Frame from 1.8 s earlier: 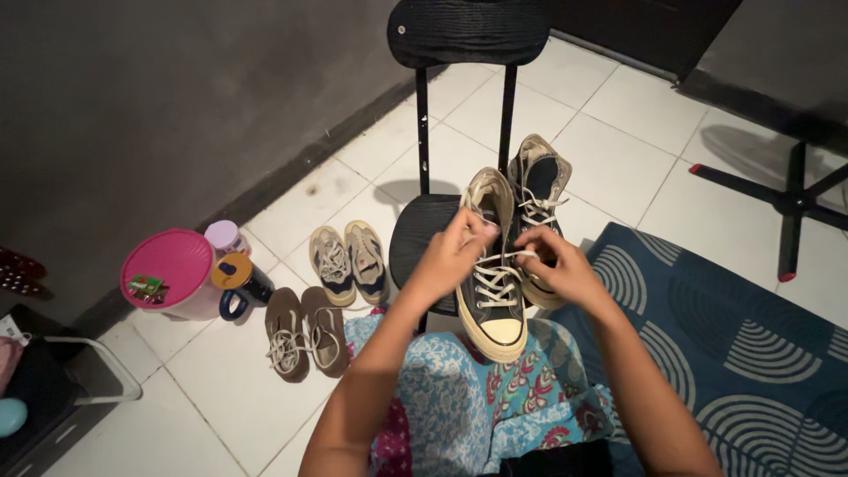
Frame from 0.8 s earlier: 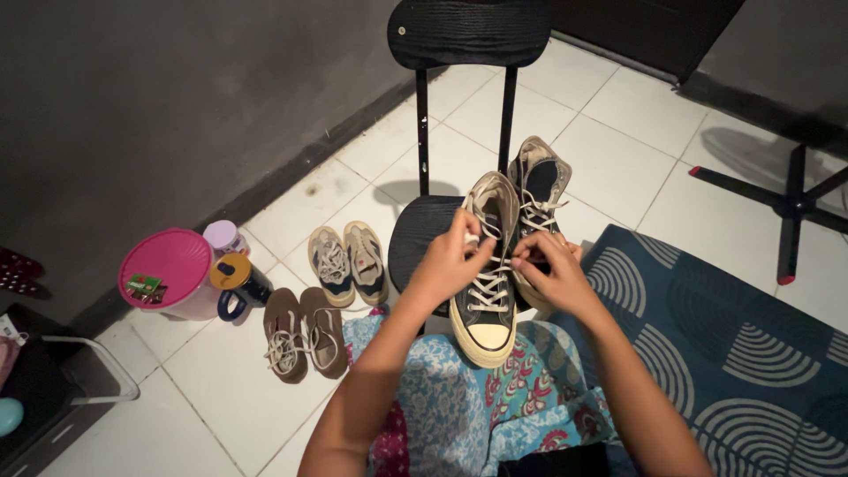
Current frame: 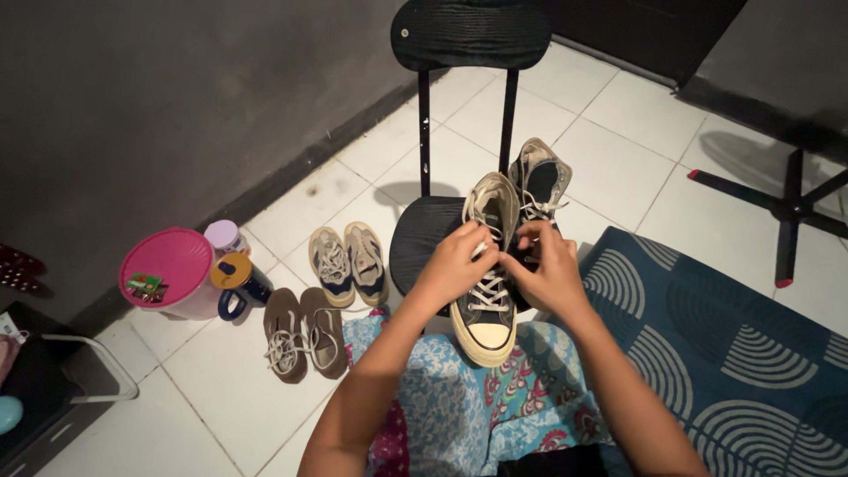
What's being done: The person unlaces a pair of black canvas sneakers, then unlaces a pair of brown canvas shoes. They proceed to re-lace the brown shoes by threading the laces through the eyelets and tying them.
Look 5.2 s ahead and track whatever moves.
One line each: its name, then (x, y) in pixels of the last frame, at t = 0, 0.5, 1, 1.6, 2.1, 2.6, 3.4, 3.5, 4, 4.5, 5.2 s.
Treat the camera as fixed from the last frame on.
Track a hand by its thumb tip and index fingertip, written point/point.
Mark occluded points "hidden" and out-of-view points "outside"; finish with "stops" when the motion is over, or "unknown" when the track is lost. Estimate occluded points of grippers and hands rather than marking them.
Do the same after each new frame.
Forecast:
white shoelace: (490, 276) (496, 270) (490, 272) (496, 263) (494, 256) (497, 263) (490, 246) (493, 256) (495, 249) (497, 264) (497, 270)
left hand: (495, 251)/(487, 247) (490, 250)/(480, 249) (470, 256)/(465, 236) (449, 242)/(449, 235) (452, 202)/(450, 196) (518, 202)/(512, 186) (455, 219)/(460, 224) (469, 235)/(469, 234) (419, 211)/(413, 230) (398, 196)/(396, 203) (498, 221)/(496, 215)
right hand: (503, 261)/(523, 235) (516, 253)/(526, 232) (491, 258)/(493, 248) (578, 199)/(567, 215) (545, 210)/(530, 209) (508, 232)/(524, 181) (488, 263)/(487, 249) (480, 284)/(479, 258) (533, 241)/(532, 236) (593, 204)/(589, 198) (526, 251)/(534, 243)

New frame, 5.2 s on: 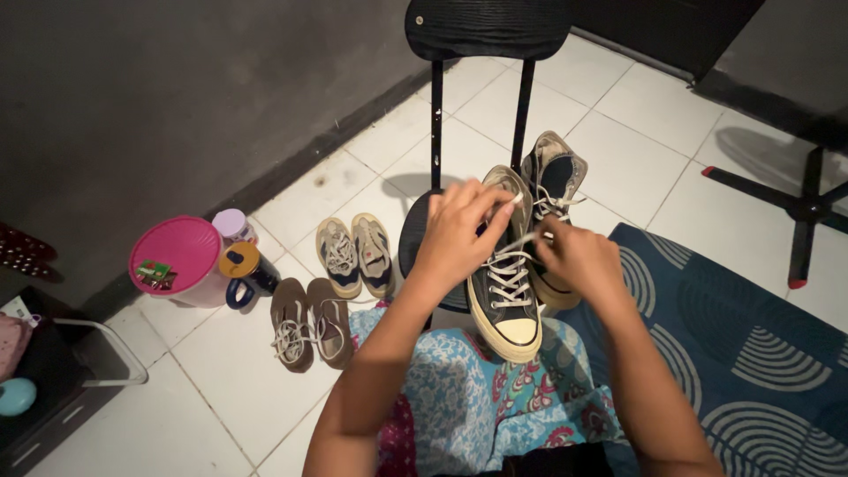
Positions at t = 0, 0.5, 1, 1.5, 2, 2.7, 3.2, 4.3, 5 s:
white shoelace: (507, 260) (507, 258) (496, 254) (505, 246) (509, 266) (508, 250) (506, 249) (498, 246) (495, 247)
left hand: (511, 210)/(508, 204) (511, 256)/(498, 244) (493, 213)/(481, 212) (516, 190)/(505, 188) (537, 234)/(536, 230) (506, 236)/(497, 239) (488, 238)/(476, 232) (487, 242)/(474, 233) (470, 237)/(471, 235)
right hand: (537, 242)/(545, 234) (525, 230)/(507, 195) (508, 268)/(512, 255) (565, 209)/(557, 225) (563, 215)/(552, 218) (523, 245)/(518, 242) (523, 250)/(528, 242) (500, 242)/(504, 241) (492, 238)/(495, 229)

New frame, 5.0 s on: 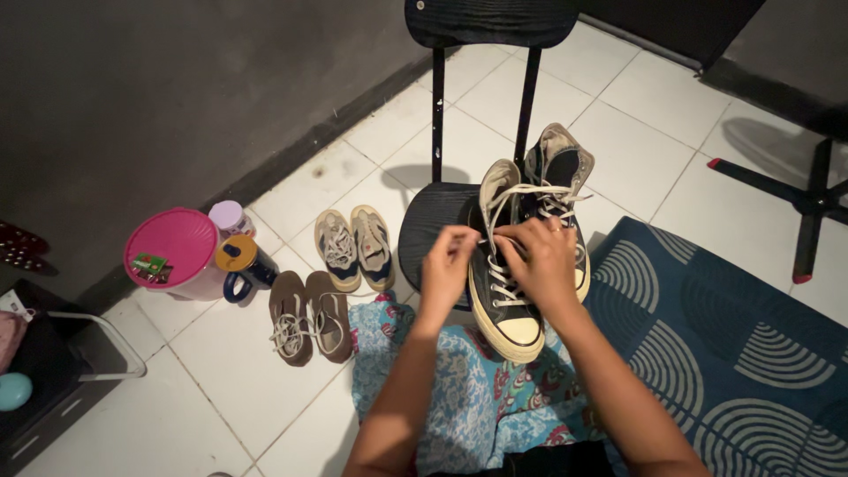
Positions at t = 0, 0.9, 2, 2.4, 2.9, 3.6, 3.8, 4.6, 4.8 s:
white shoelace: (500, 250) (502, 254) (504, 255) (515, 276) (510, 267) stops
left hand: (474, 239)/(474, 236) (489, 256)/(483, 247) (464, 233)/(448, 222) (541, 231)/(532, 226) (492, 272)/(487, 272) (517, 255)/(516, 249) (498, 244)/(504, 233) (511, 267)/(515, 244) (503, 256)/(506, 245)
right hand: (497, 241)/(500, 233) (509, 257)/(507, 244) (527, 251)/(546, 219) (541, 244)/(545, 231) (592, 231)/(587, 253) (506, 277)/(507, 266) (529, 273)/(526, 257) (518, 264)/(520, 255) (522, 264)/(524, 256)

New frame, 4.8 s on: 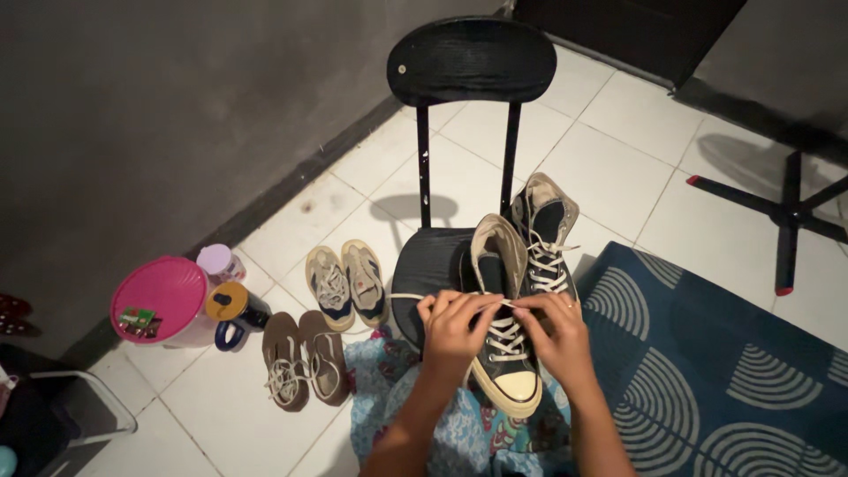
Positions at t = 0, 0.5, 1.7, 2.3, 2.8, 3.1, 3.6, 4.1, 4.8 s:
black high-top canvas sneaker: (502, 319) (503, 317) (495, 325) (497, 322) (497, 322) (497, 322) (502, 328) (495, 317) (484, 326)
white shoelace: (505, 315) (509, 314) (509, 312) (500, 311) (499, 313) (499, 314) (501, 315) (492, 306) (414, 274)
left hand: (498, 308)/(500, 296) (508, 295)/(506, 289) (517, 309)/(505, 294) (485, 298)/(483, 281) (473, 301)/(467, 296) (457, 281)/(467, 276) (479, 230)/(486, 220) (457, 226)/(463, 213) (381, 263)/(382, 270)
right hand: (517, 312)/(519, 304) (520, 302)/(530, 287) (639, 270)/(627, 269) (599, 265)/(607, 264) (530, 302)/(532, 287) (548, 279)/(545, 259) (515, 228)/(507, 202) (480, 220)/(459, 185) (448, 323)/(438, 298)

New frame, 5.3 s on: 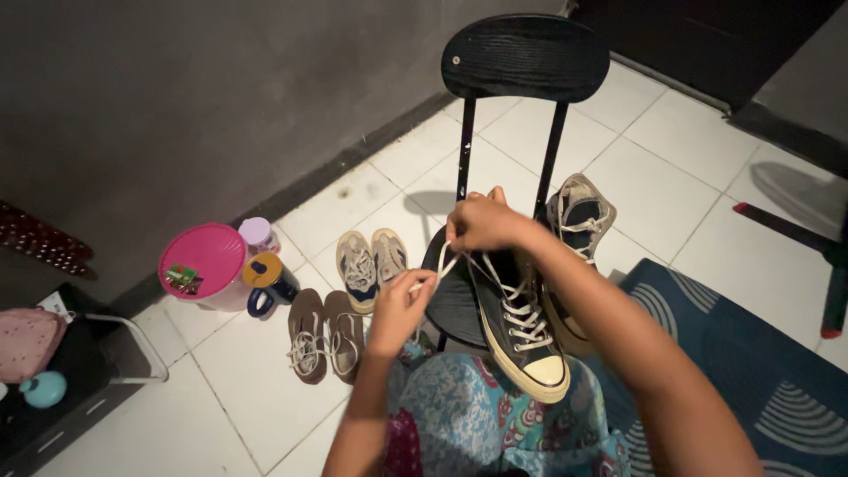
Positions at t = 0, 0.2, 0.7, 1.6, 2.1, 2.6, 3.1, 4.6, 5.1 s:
white shoelace: (484, 276) (478, 267) (505, 294) (518, 304) (519, 303) (519, 295) (519, 295) (516, 297) (512, 281)
left hand: (432, 282)/(433, 275) (444, 288)/(444, 283) (480, 290)/(463, 284) (467, 345)/(490, 327) (474, 314)/(476, 318) (473, 277)/(471, 286) (484, 271)/(485, 272) (508, 280)/(507, 261) (540, 330)/(548, 322)
right hand: (456, 249)/(459, 243) (458, 219)/(458, 217) (507, 219)/(515, 207) (627, 302)/(605, 296) (589, 284)/(567, 276) (548, 262)/(547, 259) (535, 257)/(532, 250) (525, 275)/(526, 264) (536, 275)/(534, 260)

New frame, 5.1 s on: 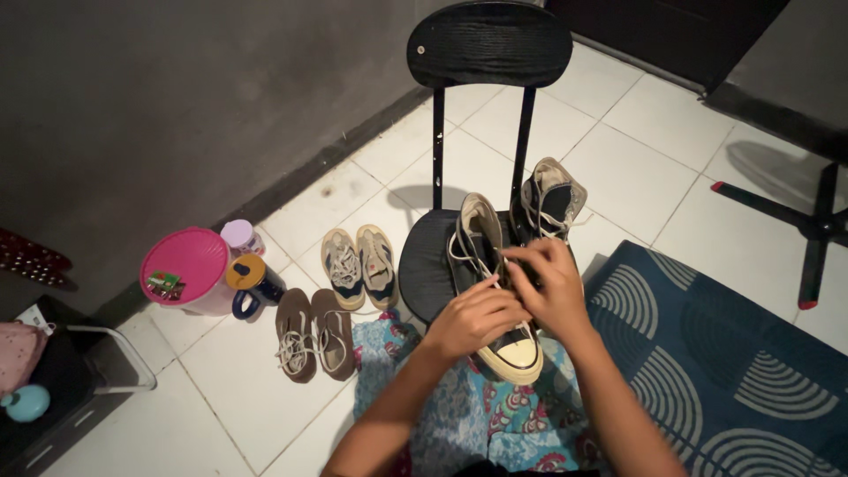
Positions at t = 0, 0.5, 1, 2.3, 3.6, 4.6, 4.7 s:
black high-top canvas sneaker: (494, 293) (495, 294) (494, 299) (471, 296) stops
white shoelace: (488, 276) (496, 295) (501, 304) (475, 293) (473, 287) (479, 292) (480, 295)
left hand: (517, 323)/(524, 314) (481, 276)/(489, 259) (506, 302)/(513, 295) (477, 260)/(469, 253) (452, 248)/(451, 246) (462, 278)/(474, 271) (471, 278)/(486, 268)
right hand: (511, 268)/(508, 253) (500, 259)/(500, 236) (517, 254)/(519, 237) (525, 315)/(504, 291) (475, 260)/(495, 229) (498, 258)/(495, 253) (498, 257)/(494, 250)

